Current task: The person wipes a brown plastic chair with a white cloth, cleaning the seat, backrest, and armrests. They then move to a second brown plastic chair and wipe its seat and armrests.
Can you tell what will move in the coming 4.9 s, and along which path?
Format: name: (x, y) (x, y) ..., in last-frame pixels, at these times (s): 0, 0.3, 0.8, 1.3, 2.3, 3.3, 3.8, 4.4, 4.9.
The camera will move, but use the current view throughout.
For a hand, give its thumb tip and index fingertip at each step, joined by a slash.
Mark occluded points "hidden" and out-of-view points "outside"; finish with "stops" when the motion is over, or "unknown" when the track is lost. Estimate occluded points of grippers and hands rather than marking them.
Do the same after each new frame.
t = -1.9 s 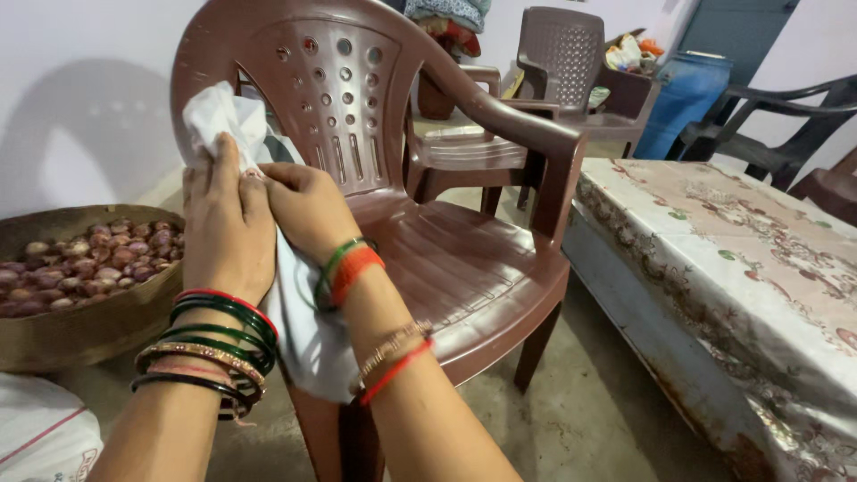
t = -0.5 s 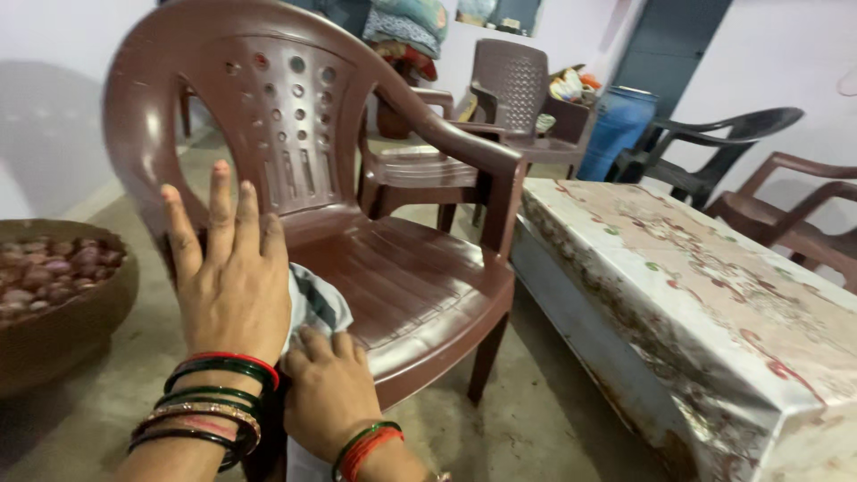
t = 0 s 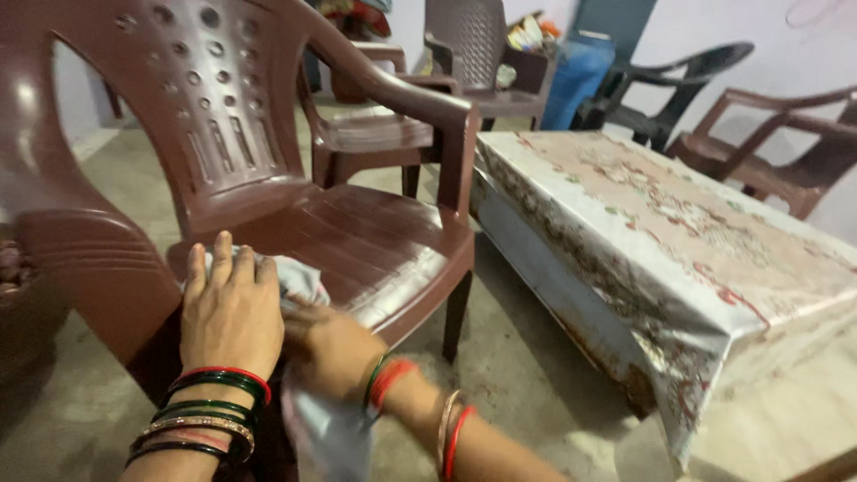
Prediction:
white cloth with pink and grey print: (297, 315) (307, 280) (322, 253) (304, 239) (348, 245) (376, 245) (345, 243) (317, 253) (165, 264)
left hand: (268, 284)/(262, 259) (294, 296)/(278, 295) (320, 290)/(288, 280) (340, 275)/(307, 267) (347, 244)/(318, 219) (353, 252)/(317, 232) (332, 226)/(307, 235) (324, 288)/(268, 270) (312, 291)/(239, 278)
right hand: (298, 368)/(268, 327) (299, 322)/(298, 297) (326, 292)/(328, 284) (323, 264)/(308, 258) (372, 268)/(344, 262) (396, 235)/(390, 209) (339, 281)/(319, 234) (340, 272)/(309, 242) (193, 281)/(158, 242)

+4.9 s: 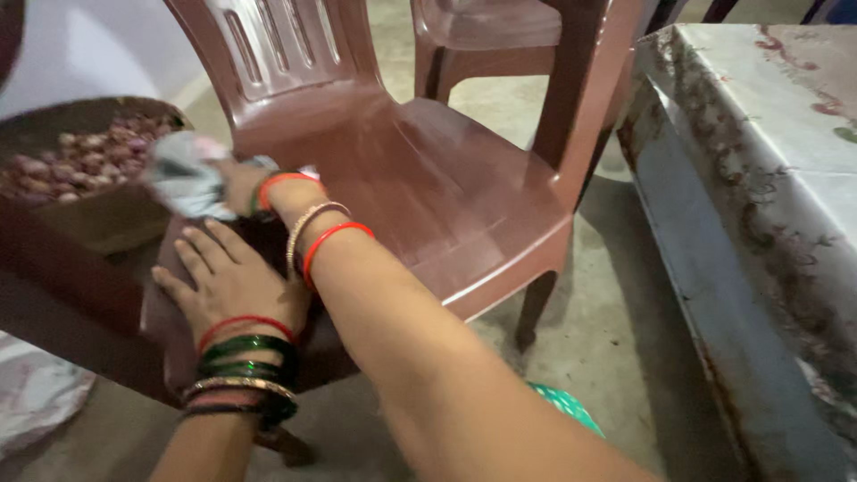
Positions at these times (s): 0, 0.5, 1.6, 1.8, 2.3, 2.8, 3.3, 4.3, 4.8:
white cloth with pink and grey print: (201, 177) (290, 223) (488, 177) (510, 184) (490, 164) (650, 83) (674, 51) (399, 200) (287, 186)
left hand: (293, 256)/(200, 222) (293, 250)/(229, 200) (444, 234)/(418, 186) (465, 241)/(443, 183) (480, 232)/(467, 170) (594, 151)/(676, 58) (621, 113)/(701, 45) (372, 261)/(358, 208) (344, 263)/(262, 216)
right hand: (225, 201)/(200, 151) (323, 252)/(290, 205) (453, 217)/(488, 177) (466, 229)/(509, 194) (466, 199)/(484, 180) (588, 141)/(655, 85) (609, 117)/(660, 71) (388, 239)/(391, 176) (270, 235)/(271, 167)

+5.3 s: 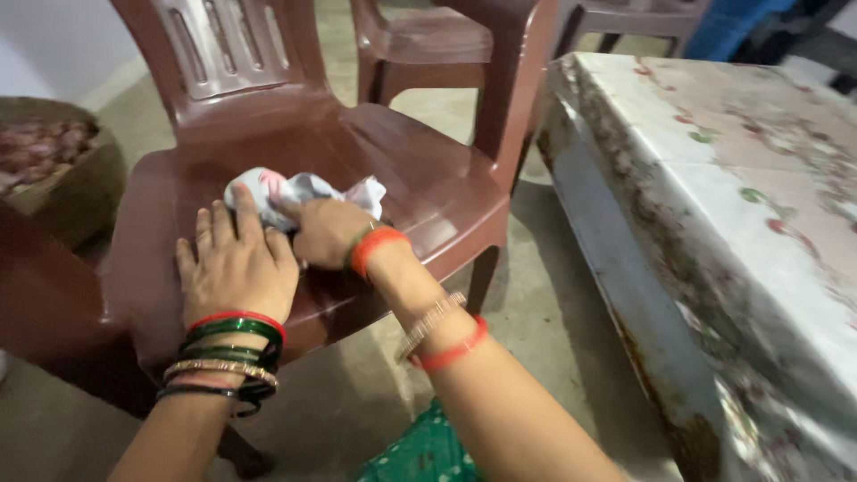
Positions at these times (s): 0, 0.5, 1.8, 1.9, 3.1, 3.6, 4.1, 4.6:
white cloth with pink and grey print: (284, 198) (261, 248) (339, 238) (342, 236) (283, 246) (304, 217) (289, 260) (303, 281)
left hand: (271, 231)/(234, 186) (210, 226)/(187, 190) (285, 278)/(257, 238) (289, 286)/(265, 252) (248, 277)/(225, 219) (242, 254)/(214, 202) (256, 274)/(233, 207) (265, 294)/(248, 228)
right hand: (303, 252)/(278, 197) (243, 317)/(250, 256) (317, 285)/(343, 240) (314, 280)/(347, 237) (274, 297)/(306, 244) (292, 254)/(318, 207) (293, 310)/(312, 257) (307, 337)/(316, 291)

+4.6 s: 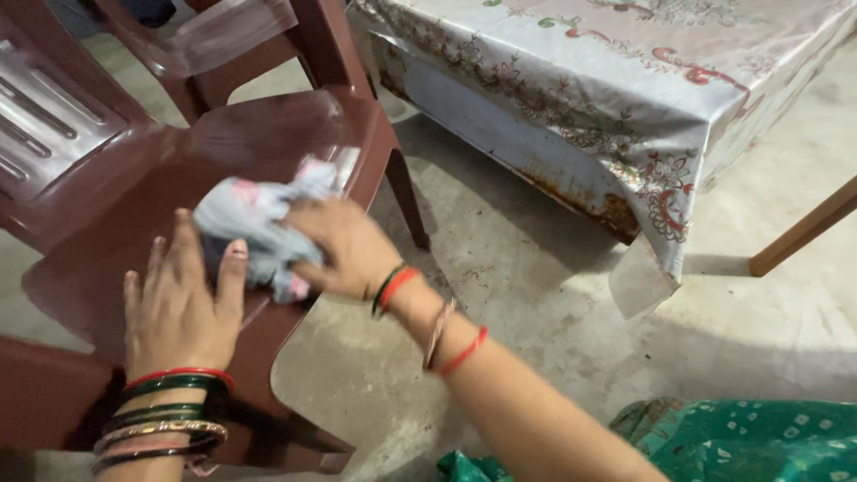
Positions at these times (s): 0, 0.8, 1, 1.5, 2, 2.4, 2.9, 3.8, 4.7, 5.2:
white cloth with pink and grey print: (265, 225) (334, 173) (309, 206) (321, 160) (305, 136) (314, 117) (307, 149) (270, 176) (189, 233) (142, 236)
left hand: (240, 247)/(185, 212) (293, 251)/(238, 214) (300, 219)/(232, 184) (321, 220)/(271, 161) (325, 222)/(261, 157) (321, 224)/(251, 158) (274, 237)/(212, 200) (227, 242)/(178, 207) (248, 257)/(166, 205) (245, 236)/(168, 217)
right hand: (299, 268)/(281, 230) (343, 225)/(348, 175) (322, 263)/(324, 211) (332, 207)/(328, 161) (304, 189)/(314, 145) (307, 161)/(313, 109) (306, 193)/(312, 145) (287, 211)/(249, 166) (227, 267)/(165, 242) (186, 251)/(138, 236)

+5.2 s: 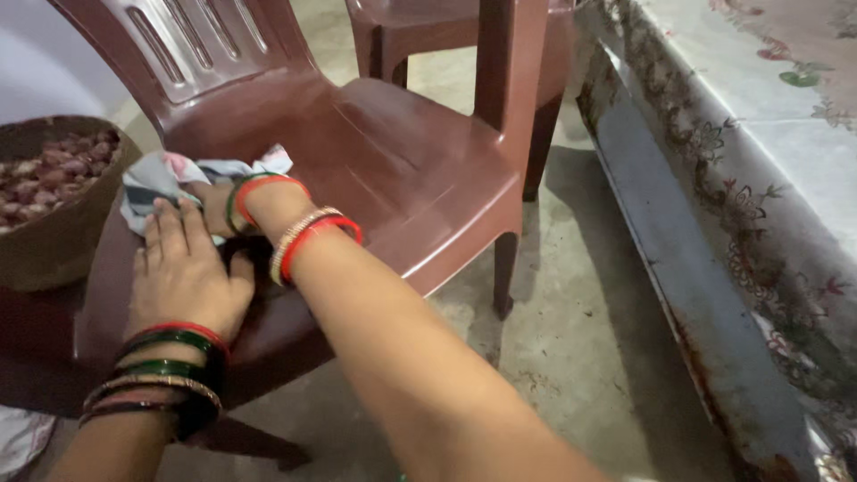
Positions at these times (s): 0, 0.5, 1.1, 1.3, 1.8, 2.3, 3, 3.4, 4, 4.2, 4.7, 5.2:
white cloth with pink and grey print: (188, 187) (272, 162) (247, 195) (191, 253) (141, 298) (209, 246) (254, 286) (330, 255) (484, 190) (419, 256) (337, 218) (269, 181)
left hand: (244, 252)/(180, 196) (246, 249)/(189, 195) (194, 232)/(168, 174) (157, 237)/(141, 181) (156, 255)/(154, 191) (188, 256)/(186, 192) (235, 279)/(213, 225) (301, 269)/(297, 230) (404, 264)/(398, 188) (385, 267)/(377, 154) (250, 276)/(265, 226) (175, 247)/(129, 177)
right hand: (215, 222)/(191, 183) (250, 210)/(264, 151) (233, 250)/(251, 200) (193, 333)/(188, 260) (116, 368)/(158, 331) (196, 312)/(202, 250) (257, 365)/(253, 302) (334, 326)/(343, 264) (467, 249)/(499, 215) (365, 351)/(419, 292) (304, 278)/(331, 197) (241, 239)/(229, 190)

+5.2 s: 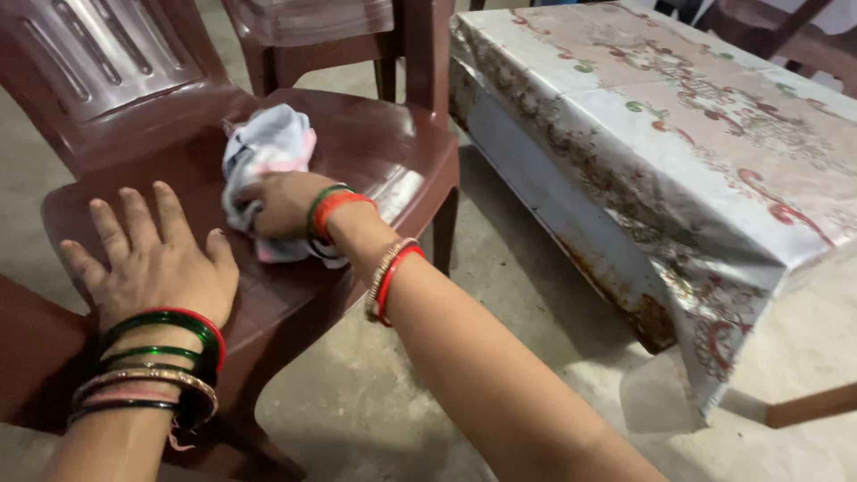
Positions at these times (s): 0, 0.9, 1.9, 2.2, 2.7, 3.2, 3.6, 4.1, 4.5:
white cloth with pink and grey print: (270, 174) (247, 174) (301, 195) (284, 195) (270, 220) (256, 240) (267, 238) (362, 195) (429, 122)
left hand: (213, 238)/(152, 184) (208, 231)/(142, 192) (222, 217)/(203, 199) (214, 217)/(201, 205) (214, 221)/(201, 218) (221, 221)/(206, 213) (245, 226)/(223, 228) (307, 234)/(278, 227) (388, 221)/(354, 188)
right hand: (260, 226)/(227, 191) (235, 222)/(228, 202) (294, 242)/(300, 235) (327, 229)/(309, 203) (317, 242)/(303, 214) (321, 292)/(295, 246) (290, 312)/(281, 271) (370, 258)/(365, 212) (436, 152)/(444, 118)

